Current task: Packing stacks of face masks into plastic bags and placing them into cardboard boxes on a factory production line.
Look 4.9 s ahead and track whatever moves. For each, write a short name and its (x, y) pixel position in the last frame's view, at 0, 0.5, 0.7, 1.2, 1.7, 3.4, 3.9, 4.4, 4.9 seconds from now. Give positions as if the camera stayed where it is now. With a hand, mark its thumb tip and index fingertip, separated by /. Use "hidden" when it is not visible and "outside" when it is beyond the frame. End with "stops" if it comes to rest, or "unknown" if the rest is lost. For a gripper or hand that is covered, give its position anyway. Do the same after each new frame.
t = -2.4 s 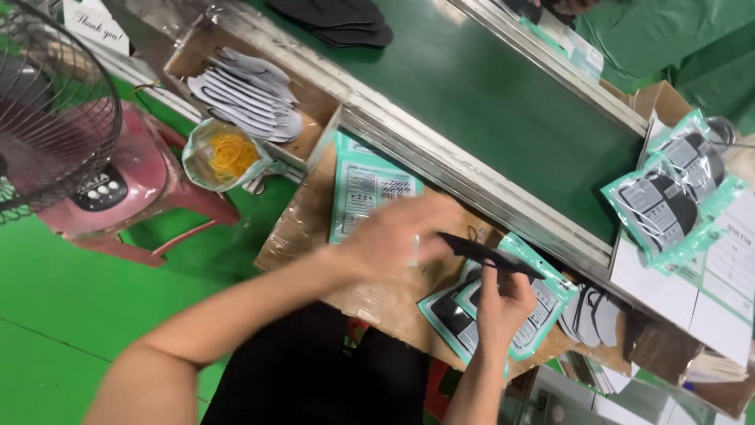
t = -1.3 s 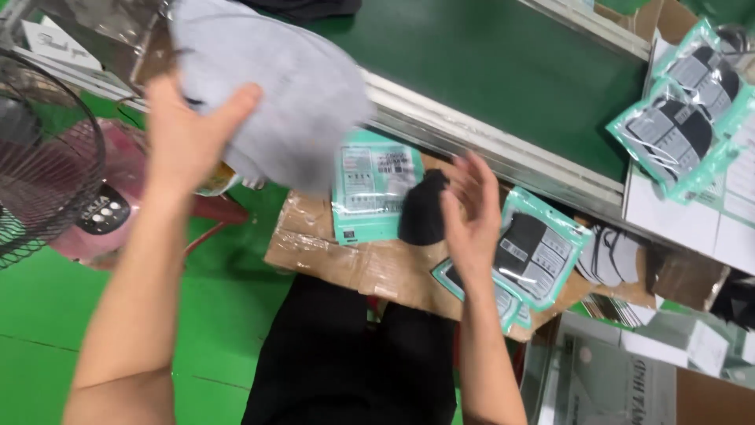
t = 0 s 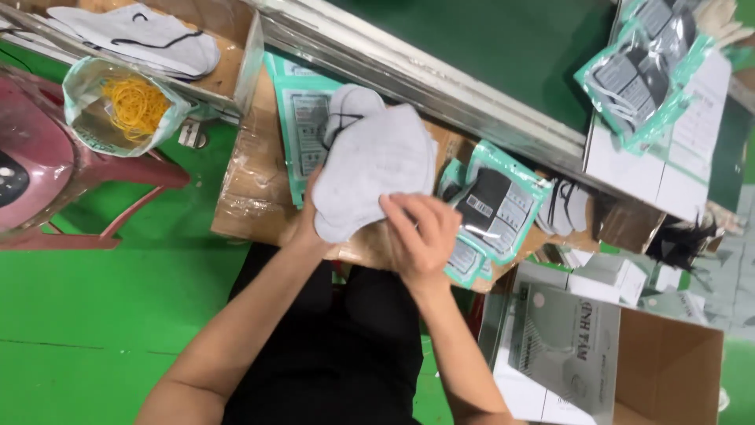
stack of grey masks: (372, 165) (379, 159) (396, 170) (350, 179) (330, 189) (210, 29) (140, 5) (158, 35) (193, 62)
single grey mask: hidden hidden hidden hidden hidden (582, 215) outside (182, 34) hidden
stack of black masks: hidden (446, 9) (446, 9) (446, 9) (446, 9) (446, 9) (446, 9) (446, 9) (518, 41)
left hand: (344, 160)/(357, 153) (357, 167)/(360, 155) (357, 164)/(371, 155) (374, 181)/(373, 171) (323, 157)/(350, 157) (347, 157)/(356, 113) (241, 63)/(225, 5) (412, 57)/outside (465, 86)/(492, 50)
right hand: (400, 213)/(394, 201) (560, 215)/(562, 210) (447, 188)/(463, 174) (332, 261)/(327, 231) (309, 281)/(297, 266) (608, 217)/(626, 220) (460, 54)/(472, 52) (234, 85)/(230, 36) (431, 198)/(446, 177)

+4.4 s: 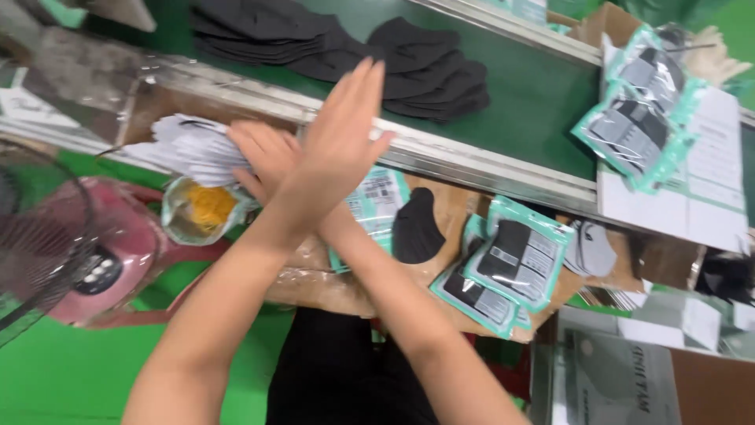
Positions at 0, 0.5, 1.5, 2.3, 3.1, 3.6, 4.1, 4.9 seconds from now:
stack of grey masks: (195, 148) (227, 154) stops
stack of black masks: (427, 71) (503, 113) (398, 300) (384, 274) (392, 293) (445, 243) hidden hidden
teal plastic mask bag: (375, 207) (375, 207) (375, 207) (345, 210) (368, 228) (402, 233) (433, 319) (435, 331)
left hand: (389, 134)/(378, 72) (441, 148)/(455, 118) (387, 320)/(366, 250) (360, 262)/(371, 245) (374, 272)/(372, 256) (405, 290)/(406, 281) (418, 311)/(427, 292) (418, 292)/(414, 290)
right hand: (252, 175)/(248, 139) (434, 244)/(445, 224) (384, 308)/(432, 244) (404, 256)/(406, 246) (412, 271)/(426, 255) (417, 287)/(410, 284) (448, 331)/(462, 315) (468, 313)/(468, 307)

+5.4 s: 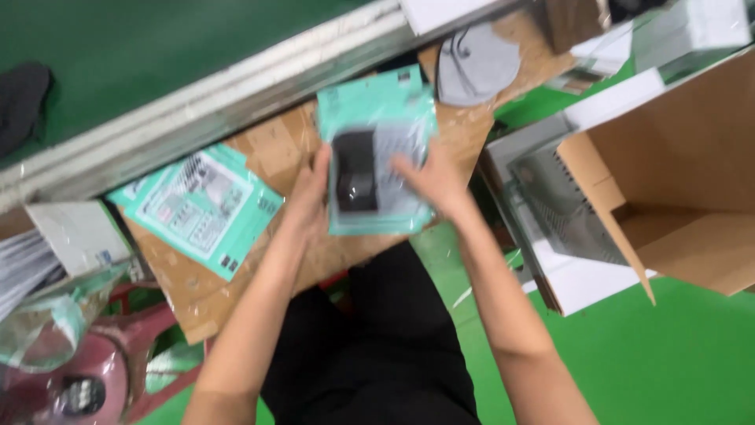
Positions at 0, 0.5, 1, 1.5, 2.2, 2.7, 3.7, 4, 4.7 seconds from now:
teal plastic mask bag: (375, 171) (357, 231) outside (608, 126) (629, 149) stops
teal bag of black masks: (375, 100) (365, 198) outside (600, 115) hidden hidden hidden hidden hidden
stack of black masks: hidden hidden hidden hidden (106, 1) (215, 67) (278, 204) (274, 206) (321, 191)
left hand: (318, 147)/(321, 140) (364, 235)/(331, 167) (609, 216)/(658, 182) (612, 207)/(633, 187) (229, 23)/outside (228, 52)/(234, 23) (296, 223)/(272, 195) (307, 226)/(275, 203) (288, 217)/(249, 194)
right hand: (391, 165)/(411, 130) (390, 237)/(402, 191) outside (622, 151)/(641, 138) (683, 142)/(698, 93) (347, 124)/(321, 50) (335, 115)/(320, 105) (314, 201)/(298, 139) (344, 179)/(339, 158)

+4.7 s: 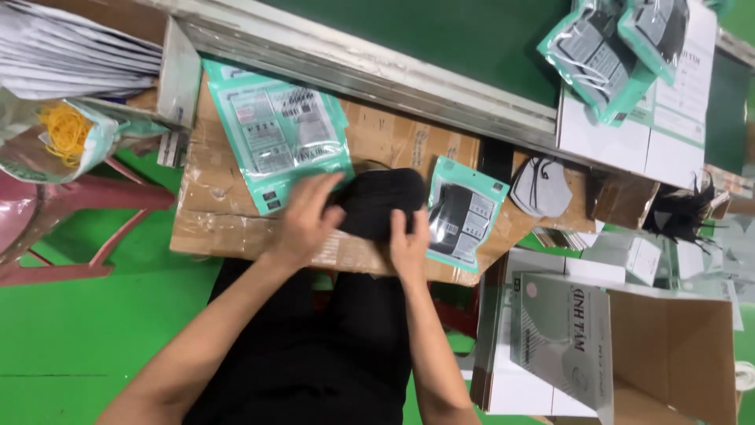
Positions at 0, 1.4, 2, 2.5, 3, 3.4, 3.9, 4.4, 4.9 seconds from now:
teal bag of black masks: (462, 215) (462, 215) (462, 215) (462, 215) (462, 215) (462, 215) (436, 199) (466, 208) (668, 336)
stack of black masks: (380, 203) (355, 179) (382, 231) (393, 266) (406, 245) (416, 226) hidden hidden hidden
teal plastic mask bag: (283, 139) (293, 125) (354, 220) (399, 256) (411, 237) (419, 218) (433, 200) (459, 222) (679, 369)
teal bag of black masks: (655, 29) hidden hidden hidden hidden (638, 36) (452, 173) (460, 238) (707, 415)
left hand: (345, 206)/(336, 165) (335, 193)/(330, 181) (378, 229)/(381, 208) (377, 213)/(372, 215) (408, 217)/(408, 209) (424, 180)/(419, 176) (426, 157)/(409, 144) (450, 251)/(459, 173) (527, 367)/(565, 342)
right hand: (398, 207)/(406, 187) (376, 215)/(378, 206) (386, 238)/(398, 227) (458, 225)/(456, 222) (446, 229)/(447, 232) (624, 73)/(660, 33) (454, 223)/(474, 189) (441, 254)/(506, 229) (654, 401)/(662, 390)

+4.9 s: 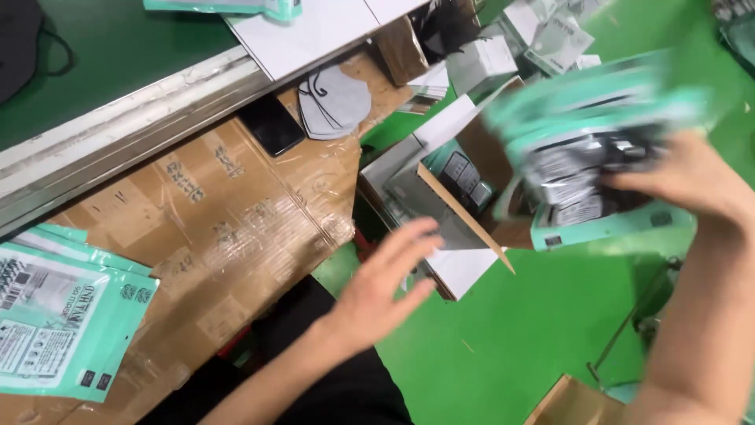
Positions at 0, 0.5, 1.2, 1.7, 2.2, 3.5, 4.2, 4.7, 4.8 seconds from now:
teal bag of black masks: (602, 171) (498, 169) stops
stack of black masks: hidden outside (124, 223) (214, 268) (207, 258) (227, 243) (223, 262) (288, 219) (256, 260)
thin bunch of black masks: hidden outside outside outside (161, 210) hidden hidden hidden hidden
left hand: (427, 282)/(430, 236) (78, 156)/outside (150, 210)/(163, 181) outside (156, 230)/(160, 211) (256, 267)/(184, 211) (254, 281)/(173, 229) (136, 276)/(136, 266) (171, 277)/(172, 262)
right hand: (594, 177)/(597, 157) (517, 172)/(529, 129) (259, 217)/(232, 149) (232, 228)/(212, 199) (254, 206)/(255, 194) (249, 261)/(227, 181) (242, 281)/(243, 191) (295, 232)/(290, 209) (281, 248)/(268, 212)

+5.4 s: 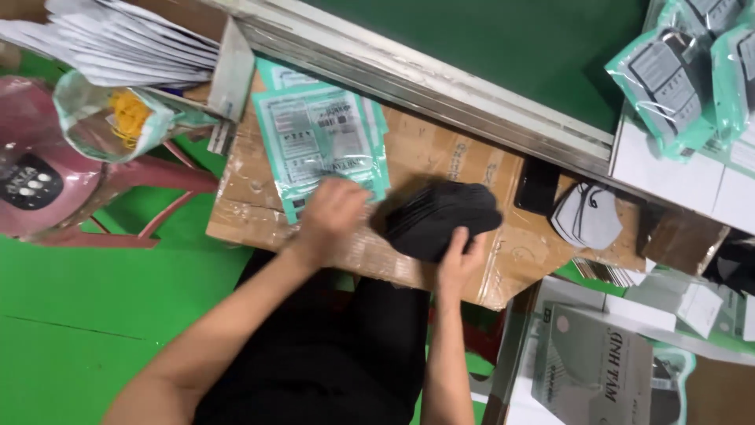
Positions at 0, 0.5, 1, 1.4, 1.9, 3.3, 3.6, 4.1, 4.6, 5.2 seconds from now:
stack of black masks: (439, 220) (365, 207) (390, 219) (422, 195) (449, 240) (702, 64) (630, 136) (657, 140) (585, 80) (676, 363)
teal plastic mask bag: (321, 144) (315, 136) (414, 116) (395, 153) (442, 226) (739, 64) (686, 129) (697, 124) (625, 65) (743, 398)
teal bag of black masks: (734, 83) (734, 83) (734, 83) (734, 83) (734, 83) outside outside (742, 122) (651, 96) outside
teal bags of masks: (661, 85) (661, 85) (661, 85) (661, 85) (661, 85) (661, 85) (661, 85) (745, 50) outside hidden
left hand: (367, 212)/(371, 185) (338, 189)/(341, 178) (358, 202)/(349, 188) (396, 206)/(392, 190) (442, 269)/(453, 248) (710, 67)/(698, 31) (665, 123)/(654, 98) (684, 112)/(672, 106) (604, 91)/(599, 36) (707, 370)/(692, 333)
right hand: (459, 224)/(468, 206) (380, 190)/(384, 178) (414, 194)/(425, 183) (437, 217)/(454, 202) (462, 249)/(471, 237) outside outside (746, 74)/outside outside outside

